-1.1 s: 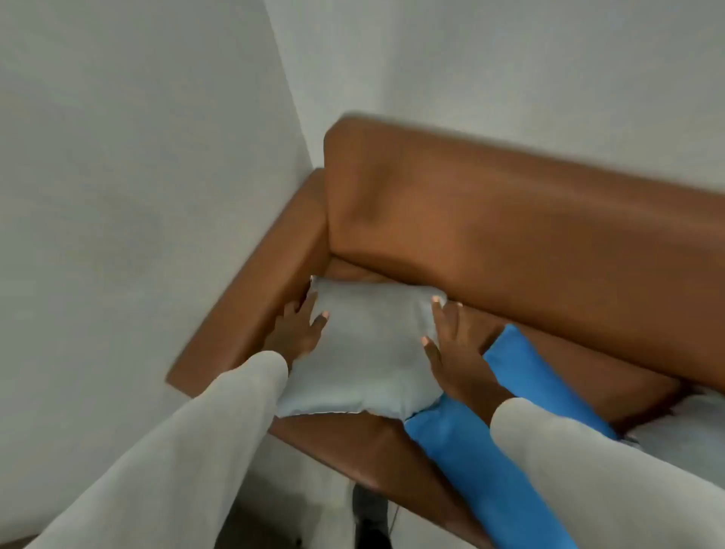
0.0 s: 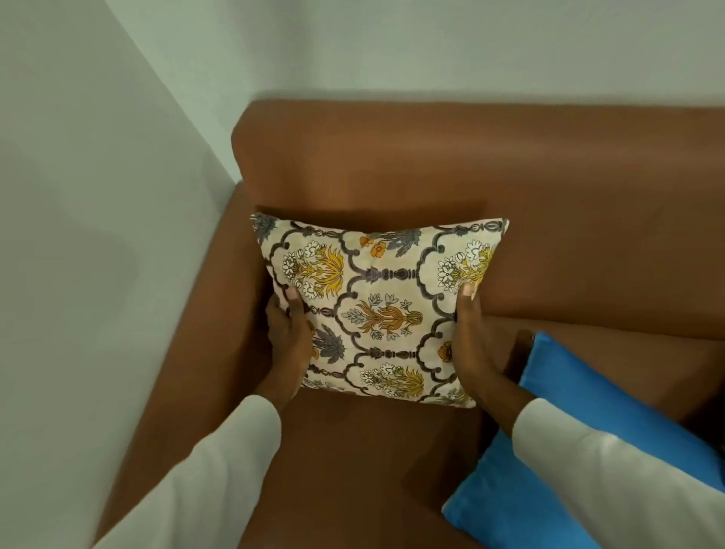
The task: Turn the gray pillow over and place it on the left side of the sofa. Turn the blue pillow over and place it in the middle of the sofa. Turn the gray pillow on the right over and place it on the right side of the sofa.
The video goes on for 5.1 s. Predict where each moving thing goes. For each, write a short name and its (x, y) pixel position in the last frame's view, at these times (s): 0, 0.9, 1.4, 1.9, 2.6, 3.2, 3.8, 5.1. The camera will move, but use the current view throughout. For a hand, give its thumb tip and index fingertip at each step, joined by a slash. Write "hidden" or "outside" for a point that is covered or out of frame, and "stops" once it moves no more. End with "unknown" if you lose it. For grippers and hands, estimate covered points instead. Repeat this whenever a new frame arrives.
gray pillow with cream floral front: (379, 311) (341, 300) (332, 307) stops
blue pillow with fan-patterned front: (578, 453) (578, 453) (583, 496) (625, 334) (614, 313) (622, 319) stops
left hand: (289, 290)/(278, 287) (457, 284)/(447, 243) (554, 437)/(508, 404) (536, 270)/(535, 295) (619, 323)/(633, 279) (699, 279)/(652, 236) outside outside
right hand: (472, 283)/(473, 276) (581, 369)/(586, 356) outside/(697, 511) outside (635, 340)/(656, 300) outside outside outside

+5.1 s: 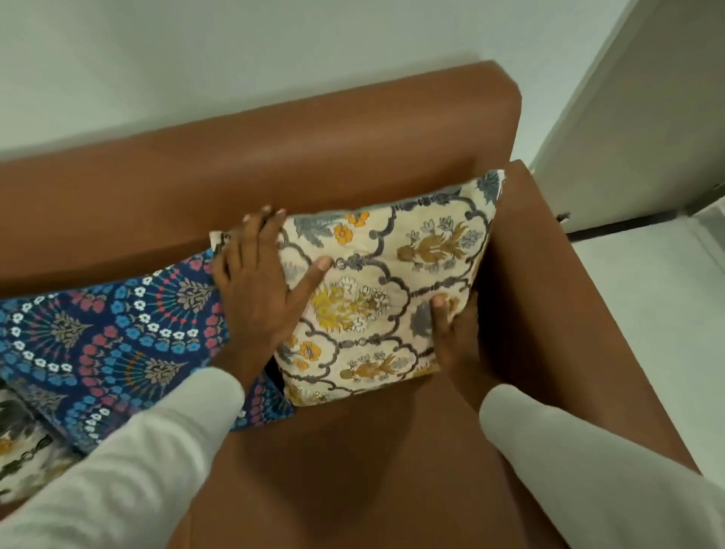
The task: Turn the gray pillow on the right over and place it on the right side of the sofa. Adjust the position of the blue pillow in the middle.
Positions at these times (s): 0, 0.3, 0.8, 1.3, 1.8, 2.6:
gray pillow with cream floral front: (27, 455) (27, 455) (27, 455) (27, 455) (27, 455) outside
blue pillow with fan-patterned front: (130, 351) (130, 351) (130, 351) (139, 364) (113, 362) (146, 356)
gray pillow with cream floral front: (368, 292) (374, 303) (389, 301) (412, 307) (412, 307) hidden
left hand: (320, 258)/(275, 215) (296, 281)/(260, 296) (322, 332)/(300, 287) (8, 323)/(14, 301) outside outside
right hand: (436, 294)/(466, 281) (471, 266)/(478, 288) (433, 320)/(467, 281) (190, 430)/(223, 374) (176, 344)/(204, 338) outside/(19, 442)

